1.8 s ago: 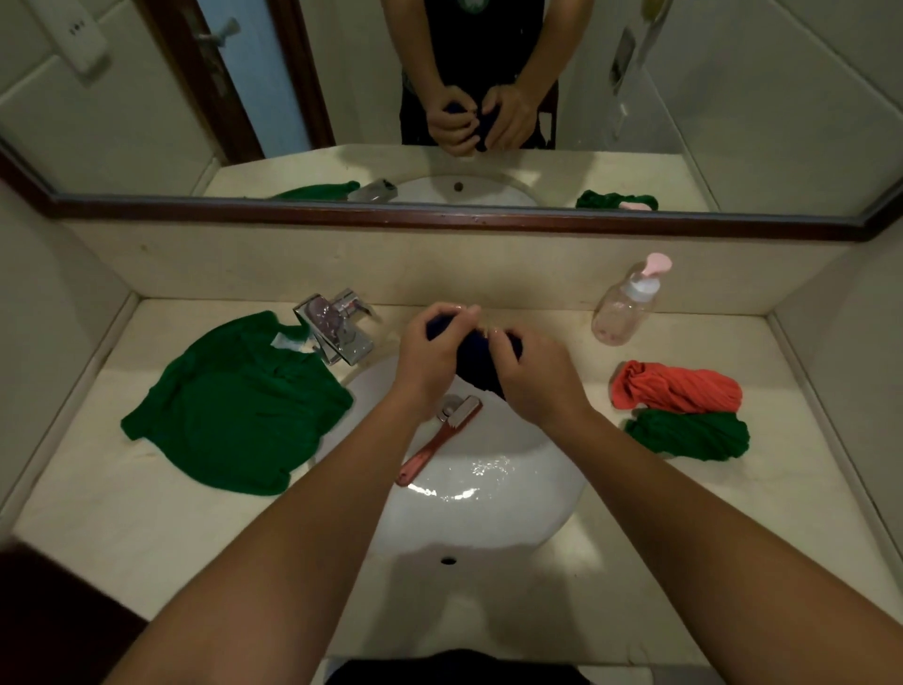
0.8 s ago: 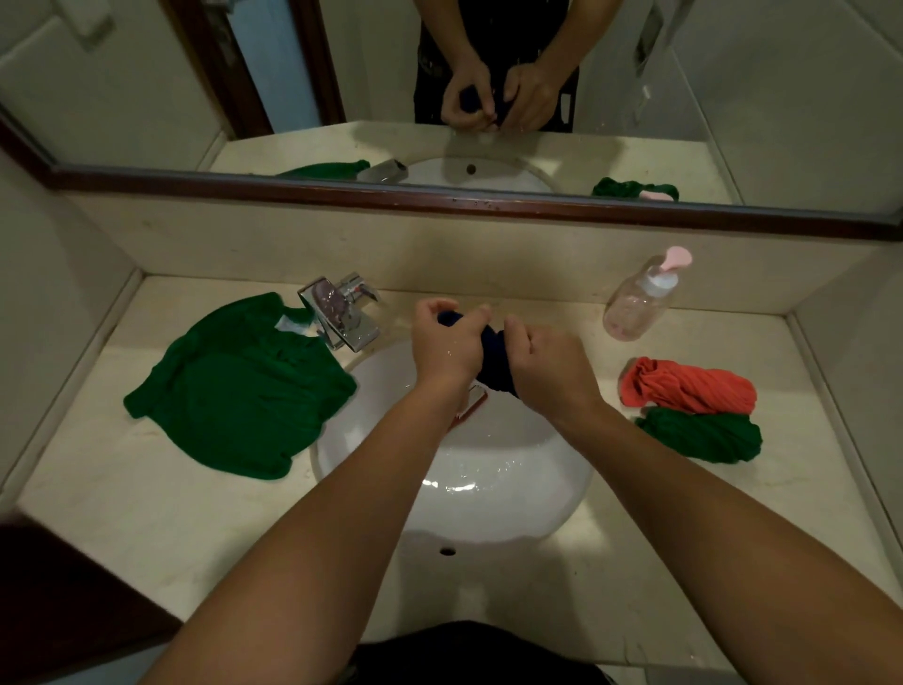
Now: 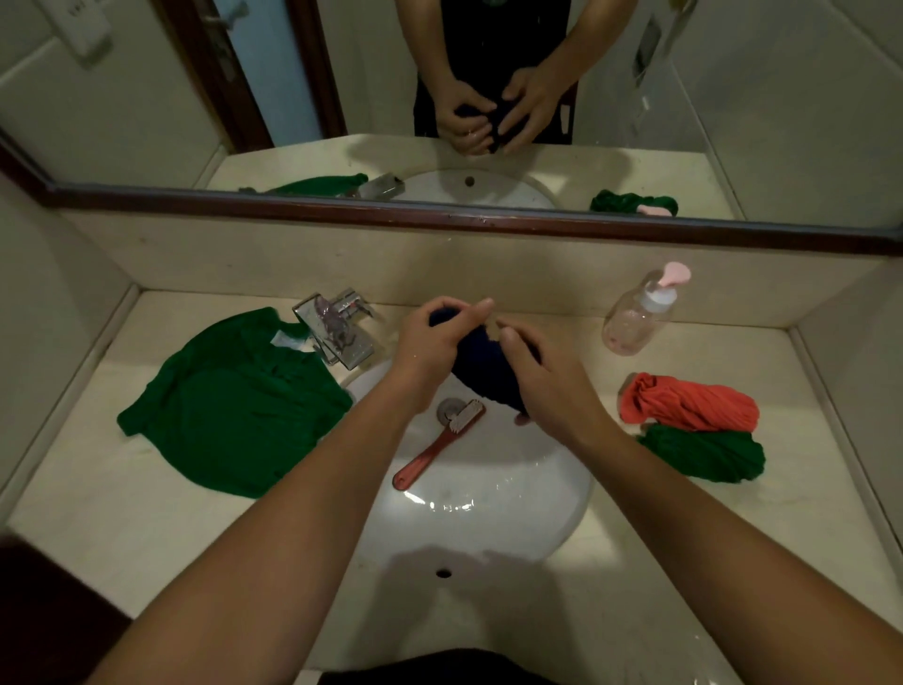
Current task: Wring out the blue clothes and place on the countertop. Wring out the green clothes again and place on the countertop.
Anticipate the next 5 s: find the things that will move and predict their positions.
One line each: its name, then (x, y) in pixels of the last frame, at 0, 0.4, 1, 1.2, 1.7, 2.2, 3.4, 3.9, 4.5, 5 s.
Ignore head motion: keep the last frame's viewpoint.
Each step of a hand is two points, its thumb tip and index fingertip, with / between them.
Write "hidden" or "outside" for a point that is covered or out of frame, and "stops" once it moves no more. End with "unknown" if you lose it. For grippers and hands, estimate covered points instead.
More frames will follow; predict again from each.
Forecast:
dark blue garment: (487, 362) (492, 388) (491, 383) (493, 379) (527, 359) (615, 388) (731, 418) stops
green garment with white label: (236, 403) (236, 403) (236, 403) (236, 403) (236, 403) (236, 403) (236, 403) (236, 403) (248, 409) (254, 412)
left hand: (488, 300)/(483, 320) (474, 358)/(483, 315) (487, 332)/(468, 344) (483, 337)/(469, 346) (519, 320)/(508, 331) (656, 362)/(634, 358) (649, 386)/(623, 367) (340, 420)/(337, 416) (210, 365)/(200, 354) (209, 352)/(200, 354)
right hand: (495, 335)/(484, 332) (499, 353)/(478, 372) (528, 342)/(501, 379) (522, 342)/(509, 382) (558, 334)/(556, 369) (686, 362)/(670, 374) (666, 388)/(658, 383) (362, 413)/(365, 399) (245, 363)/(256, 351) (260, 343)/(262, 337)

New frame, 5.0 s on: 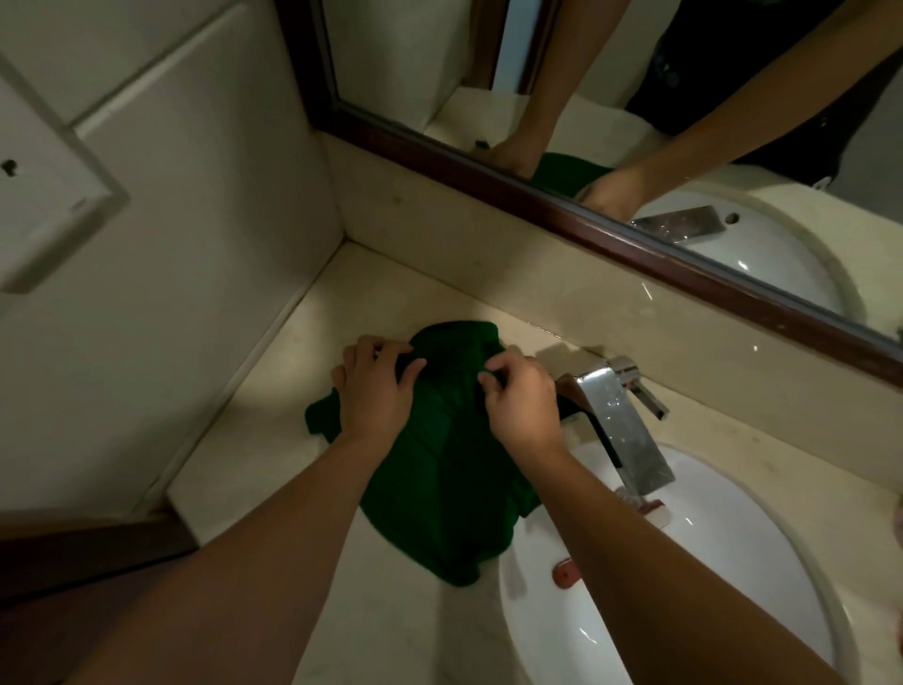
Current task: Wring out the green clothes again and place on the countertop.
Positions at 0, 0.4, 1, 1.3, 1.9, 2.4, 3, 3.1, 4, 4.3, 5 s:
green garment with white label: (444, 449) (448, 463) (442, 497) (441, 495) (493, 519) outside outside outside outside outside outside
left hand: (421, 362)/(402, 353) (422, 382)/(405, 399) (412, 445)/(407, 479) (408, 426)/(403, 463) (508, 373)/(489, 413) outside/(796, 564) outside outside outside outside outside
right hand: (488, 379)/(490, 370) (502, 433)/(503, 422) (454, 460)/(456, 412) (439, 458)/(437, 441) (548, 442)/(564, 465) outside outside outside outside outside outside

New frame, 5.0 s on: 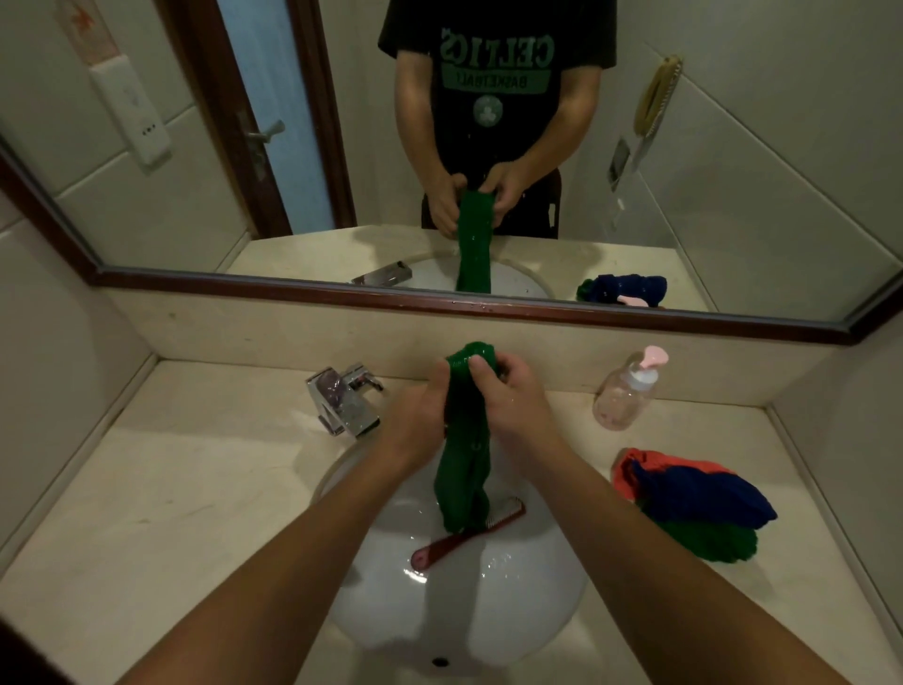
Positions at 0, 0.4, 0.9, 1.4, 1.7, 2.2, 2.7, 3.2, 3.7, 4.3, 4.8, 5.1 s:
green garment with white label: (466, 438) (480, 446) (486, 439) (494, 426) (487, 443) (482, 436) (411, 452) (395, 483) (418, 433) (464, 424) (476, 421) (487, 435)
left hand: (463, 364)/(468, 411) (473, 366)/(483, 398) (478, 345)/(455, 355) (509, 337)/(497, 355) (516, 397)/(472, 349) (508, 353)/(492, 343) (410, 403)/(406, 426) (386, 440)/(376, 468) (417, 380)/(399, 401) (453, 373)/(451, 402) (499, 376)/(488, 338) (522, 415)/(490, 392)
right hand: (477, 358)/(470, 357) (491, 363)/(489, 358) (496, 345)/(486, 349) (515, 347)/(483, 359) (510, 356)/(467, 377) (521, 391)/(484, 411) (416, 419)/(456, 435) (425, 461)/(469, 471) (419, 445)/(446, 384) (458, 419)/(471, 377) (477, 391)/(480, 365) (553, 345)/(511, 343)

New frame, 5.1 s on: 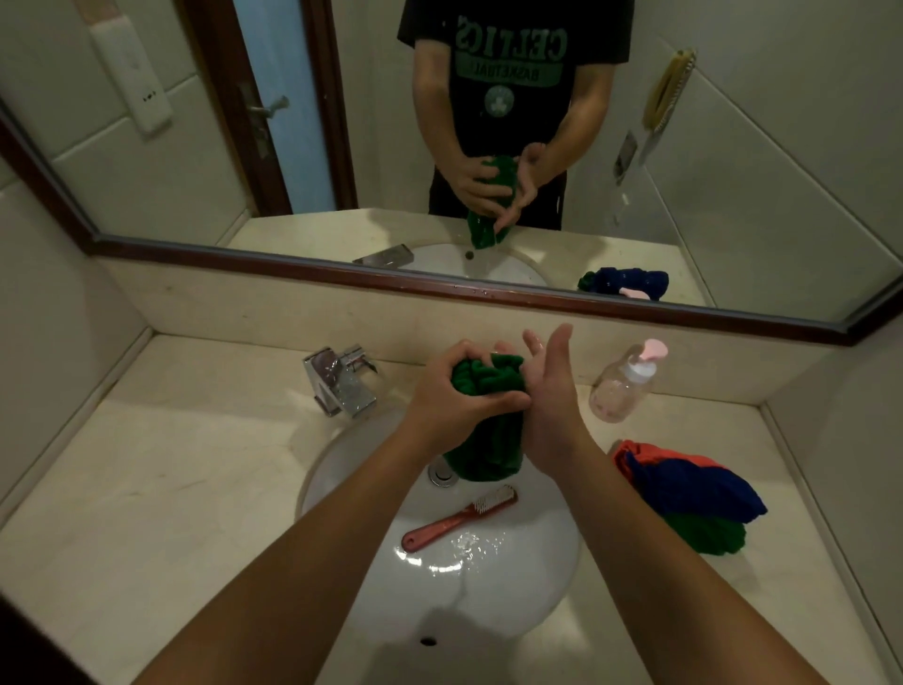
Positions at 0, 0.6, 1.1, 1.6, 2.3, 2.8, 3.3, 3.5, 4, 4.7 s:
green garment with white label: (487, 419) (480, 438) (475, 424) (483, 441) (490, 447) (487, 448) (456, 440) (451, 440) (462, 440) (459, 430)
left hand: (523, 401)/(491, 376) (462, 381)/(478, 389) (460, 383)/(453, 383) (460, 405)/(477, 389) (486, 398)/(492, 387) (500, 409)/(484, 405) (470, 390)/(447, 391) (455, 408)/(445, 393) (468, 404)/(477, 372) (474, 410)/(463, 395)
right hand: (558, 331)/(514, 330) (529, 407)/(465, 439) (485, 406)/(491, 415) (464, 462)/(467, 434) (488, 473)/(474, 472) (462, 490)/(480, 450) (421, 497)/(458, 414) (427, 489)/(448, 434) (453, 478)/(441, 448) (442, 477)/(466, 441)

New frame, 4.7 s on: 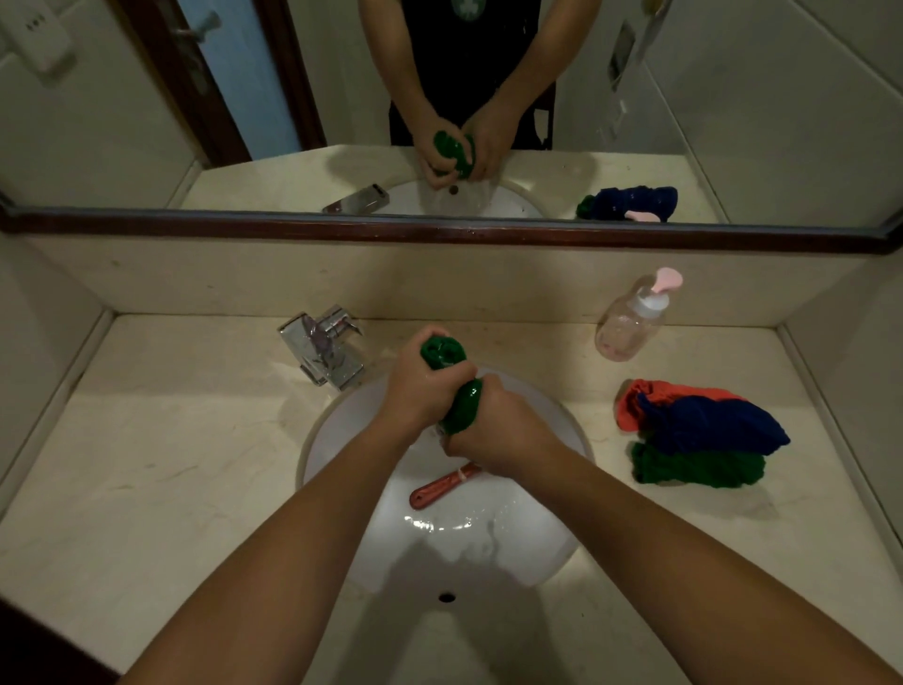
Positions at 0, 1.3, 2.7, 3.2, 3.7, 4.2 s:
green garment with white label: (457, 390) (480, 414) (498, 429) (499, 433) (482, 401) (480, 425)
left hand: (471, 367)/(457, 352) (483, 392)/(469, 366) (488, 432)/(473, 309) (497, 383)/(488, 388) (488, 368)/(472, 377) (464, 363)/(465, 378)
right hand: (443, 442)/(466, 400) (478, 467)/(467, 414) (500, 412)/(471, 433) (510, 380)/(477, 445) (500, 365)/(489, 383) (487, 388)/(472, 403)

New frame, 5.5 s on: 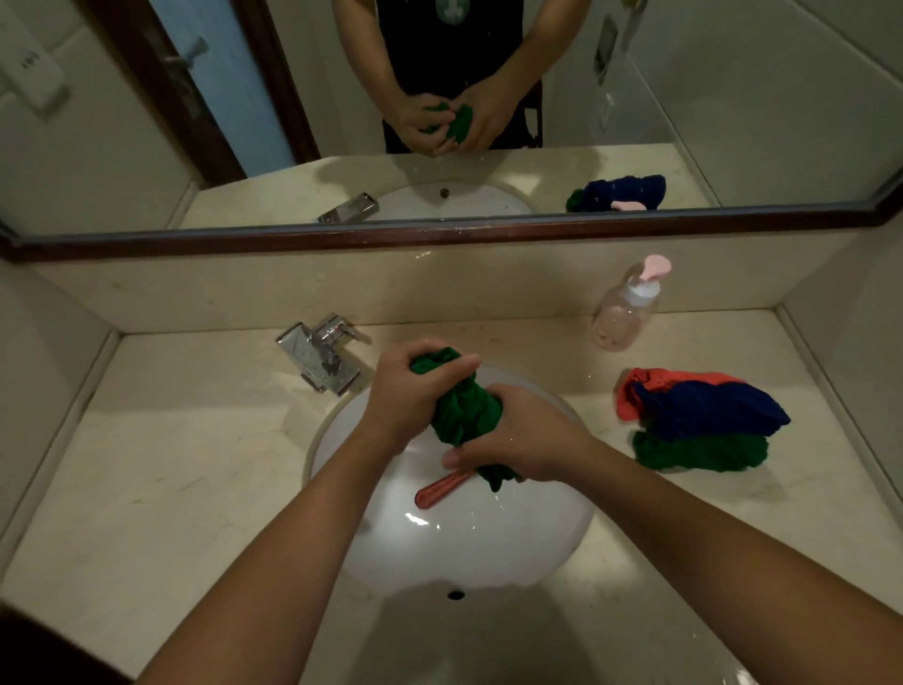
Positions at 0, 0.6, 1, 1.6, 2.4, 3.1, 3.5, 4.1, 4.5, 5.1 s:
green garment with white label: (466, 412) (474, 412) (463, 410) (464, 413) (463, 412) (465, 414) (472, 419) (464, 406) (453, 422) (444, 436)
left hand: (477, 360)/(465, 367) (454, 399)/(462, 359) (456, 382)/(461, 346) (457, 351)/(445, 372) (460, 364)/(457, 367) (448, 374)/(457, 338) (470, 373)/(452, 368) (447, 366)/(442, 371) (445, 380)/(446, 372) (440, 403)/(449, 368)
right hand: (443, 457)/(464, 416) (470, 384)/(457, 422) (467, 396)/(445, 423) (454, 381)/(479, 425) (443, 425)/(454, 414) (494, 355)/(444, 411) (485, 361)/(460, 411) (466, 375)/(469, 391) (454, 388)/(458, 431) (448, 462)/(416, 454)

